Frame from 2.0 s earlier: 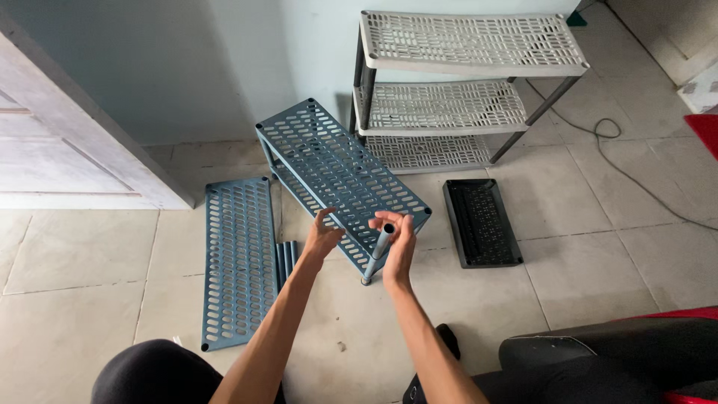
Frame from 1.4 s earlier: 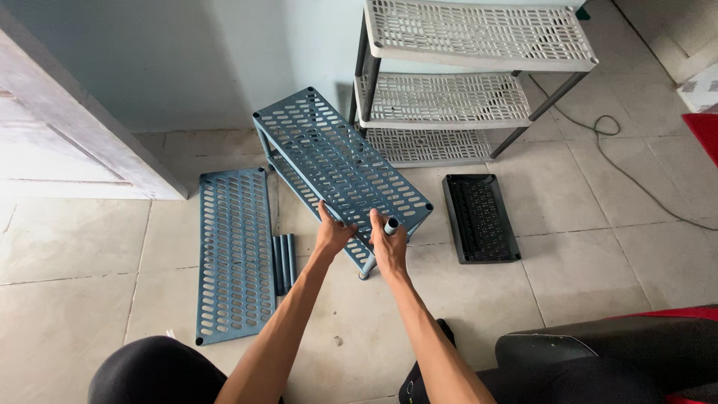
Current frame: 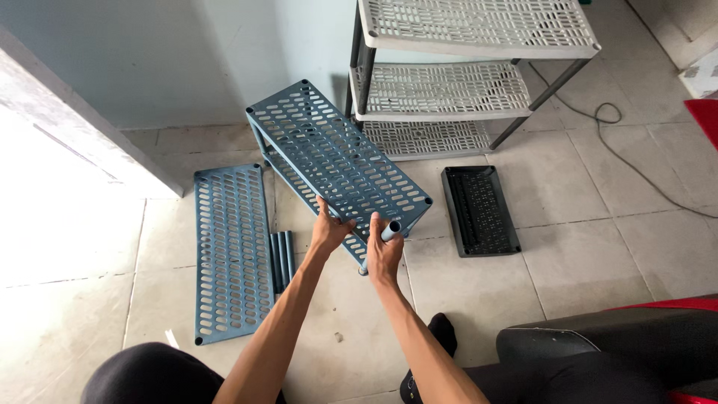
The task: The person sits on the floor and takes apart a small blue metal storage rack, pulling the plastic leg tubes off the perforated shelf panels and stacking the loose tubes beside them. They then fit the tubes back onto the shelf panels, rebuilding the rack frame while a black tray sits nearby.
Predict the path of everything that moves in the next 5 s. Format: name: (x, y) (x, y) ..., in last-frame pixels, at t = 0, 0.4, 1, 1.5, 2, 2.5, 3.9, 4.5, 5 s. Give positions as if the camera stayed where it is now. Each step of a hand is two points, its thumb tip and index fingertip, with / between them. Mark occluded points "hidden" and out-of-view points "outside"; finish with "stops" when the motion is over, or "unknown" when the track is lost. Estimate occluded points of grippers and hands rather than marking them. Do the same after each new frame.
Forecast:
blue plastic leg tube: (388, 233) (392, 217) (405, 208) (392, 217) (390, 212) (395, 214) (299, 256) stops
left hand: (352, 223)/(314, 199) (350, 222)/(312, 197) (354, 218)/(357, 218) (365, 244)/(364, 236) (363, 236)/(368, 236) (333, 222)/(338, 217) (254, 247)/(260, 243) stops
right hand: (376, 215)/(369, 227) (374, 199)/(381, 216) (405, 210)/(404, 201) (393, 221)/(390, 209) (394, 217)/(385, 212) (402, 219)/(389, 210) (297, 255)/(300, 257) (296, 252)/(304, 253) (301, 252)/(307, 253)

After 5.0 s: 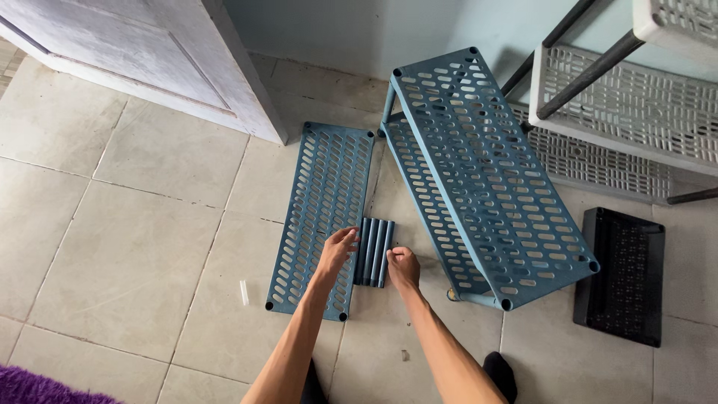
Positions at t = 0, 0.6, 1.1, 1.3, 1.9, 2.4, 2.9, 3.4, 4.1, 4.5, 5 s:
blue perforated shelf rack: (485, 182) (485, 182) (485, 182) (485, 182) (485, 182) (476, 188) (477, 188) (483, 188) (509, 194) (534, 217) (634, 239)
blue plastic leg tube: (386, 254) (406, 295) stops
blue plastic leg tube: (479, 300) (479, 300) (479, 300) (479, 300) (479, 300) (472, 308) (470, 305) (489, 307) (552, 315) (621, 327) outside
left hand: (353, 231)/(358, 228) (374, 230)/(380, 227) (418, 245)/(426, 242) (446, 262)/(451, 254) (461, 265)/(447, 244) (470, 261)/(455, 244) (480, 265)/(464, 243) (477, 253)/(476, 251) (525, 248)/(520, 248) (552, 247)/(534, 251) (580, 238)/(565, 263)
right hand: (389, 251)/(393, 252) (397, 246)/(403, 239) (467, 276)/(464, 263) (519, 291)/(519, 278) (507, 315)/(524, 304) (469, 294)/(475, 291) (466, 296)/(475, 303) (496, 288)/(488, 297) (573, 303)/(567, 295) (651, 324)/(646, 316) outside

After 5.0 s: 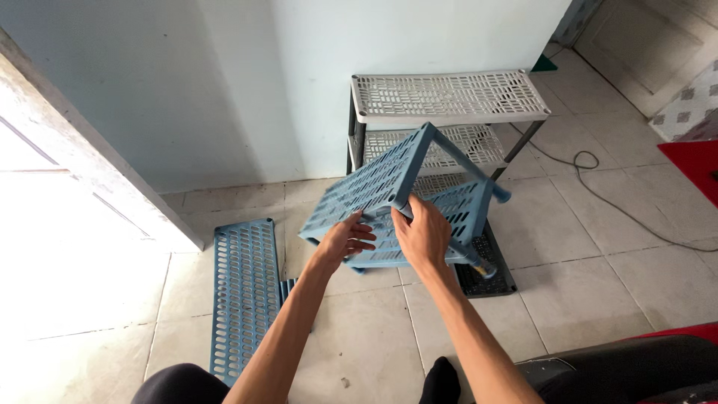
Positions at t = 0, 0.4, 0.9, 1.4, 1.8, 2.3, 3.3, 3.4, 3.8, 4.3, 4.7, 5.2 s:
blue perforated shelf rack: (398, 204) (429, 205) (400, 210) (387, 207) (391, 208) (389, 206) stops
blue plastic leg tube: (432, 232) (437, 219) (401, 215) (398, 216) (403, 221) (398, 220) stops
left hand: (357, 211)/(370, 231) (363, 224)/(380, 247) (340, 231)/(337, 230) (340, 239)/(352, 197) (355, 212)/(328, 178) (353, 215)/(329, 182) (350, 218)/(330, 183) (351, 218)/(330, 183) (351, 219)/(330, 184) (347, 218)/(326, 184) stops
right hand: (392, 206)/(402, 201) (389, 211)/(397, 203) (367, 222)/(363, 204) (374, 233)/(375, 222) (368, 237)/(370, 225) (366, 235)/(368, 225) (370, 239)/(371, 230) (372, 241)/(376, 234) (367, 241)/(369, 228) (368, 241)/(372, 232) (368, 240)/(370, 226) (381, 235)/(383, 221)

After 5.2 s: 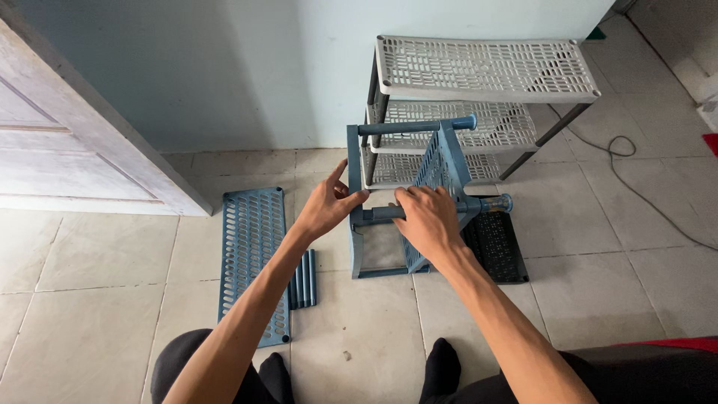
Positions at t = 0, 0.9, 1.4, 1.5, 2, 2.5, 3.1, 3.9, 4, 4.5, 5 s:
blue perforated shelf rack: (408, 196) (400, 193) (400, 193) (399, 193) (397, 191) (396, 189) (404, 193) (408, 195) (408, 197) (413, 186) (413, 186)
blue plastic leg tube: (417, 210) (421, 205) (427, 204) (428, 204) (425, 200) (424, 198) (416, 195) (429, 180) (430, 170) (398, 169) (298, 212)
left hand: (364, 197)/(340, 162) (440, 213)/(432, 197) (440, 206)/(421, 203) (440, 209)/(422, 207) (434, 209)/(427, 193) (404, 213)/(390, 200) (384, 214)/(380, 185) (377, 214)/(376, 183) (380, 215)/(376, 177) (351, 188)/(351, 163) (274, 194)/(290, 185)
right hand: (397, 219)/(401, 204) (449, 214)/(461, 159) (446, 217)/(464, 159) (449, 217)/(465, 159) (441, 217)/(443, 190) (439, 211)/(445, 185) (432, 204)/(436, 185) (445, 186)/(453, 176) (441, 184)/(446, 179) (403, 188)/(390, 181) (302, 232)/(300, 224)

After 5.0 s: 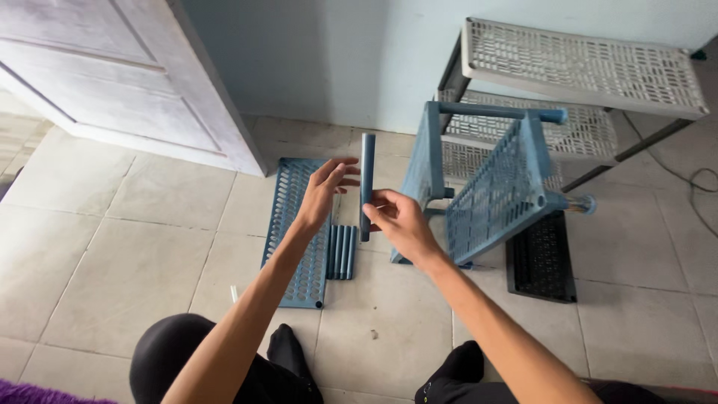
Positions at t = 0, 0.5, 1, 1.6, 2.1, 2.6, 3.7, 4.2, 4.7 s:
blue perforated shelf rack: (482, 185) (482, 185) (482, 185) (482, 185) (482, 185) (482, 185) (482, 185) (459, 199) (458, 207)
blue plastic leg tube: (367, 186) (355, 225) (357, 251) (357, 253) (356, 261) stops
left hand: (341, 165)/(356, 160) (316, 207)/(325, 206) (321, 227)/(327, 229) (322, 226)/(327, 228) (323, 218)/(329, 221) (332, 196)/(342, 197) (448, 181)/(424, 131) (435, 181)/(425, 124) (429, 191)/(426, 131)
right hand: (364, 207)/(361, 200) (353, 237)/(355, 237) (357, 264)/(362, 264) (357, 261)/(366, 263) (358, 259)/(369, 255) (348, 229)/(359, 215) (515, 202)/(523, 164) (522, 208)/(536, 163) (525, 217)/(538, 167)

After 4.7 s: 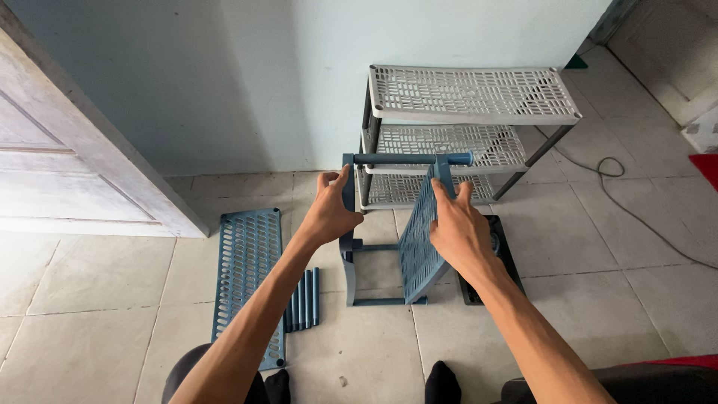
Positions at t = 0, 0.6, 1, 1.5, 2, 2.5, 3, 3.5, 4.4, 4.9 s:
left hand: (356, 219)/(342, 165) (359, 195)/(339, 159) (356, 197)/(336, 163) (360, 205)/(339, 169) (360, 201)/(339, 167) (360, 203)/(340, 167) (362, 204)/(340, 163) (356, 207)/(341, 165) (363, 196)/(345, 161) (387, 181)/(385, 156)
right hand: (441, 227)/(441, 181) (409, 203)/(414, 166) (366, 183)/(365, 162) (370, 172)/(356, 163) (360, 173)/(355, 163) (362, 170)/(356, 162) (355, 177)/(355, 161) (359, 173)/(352, 164) (387, 185)/(378, 153) (421, 192)/(436, 151)

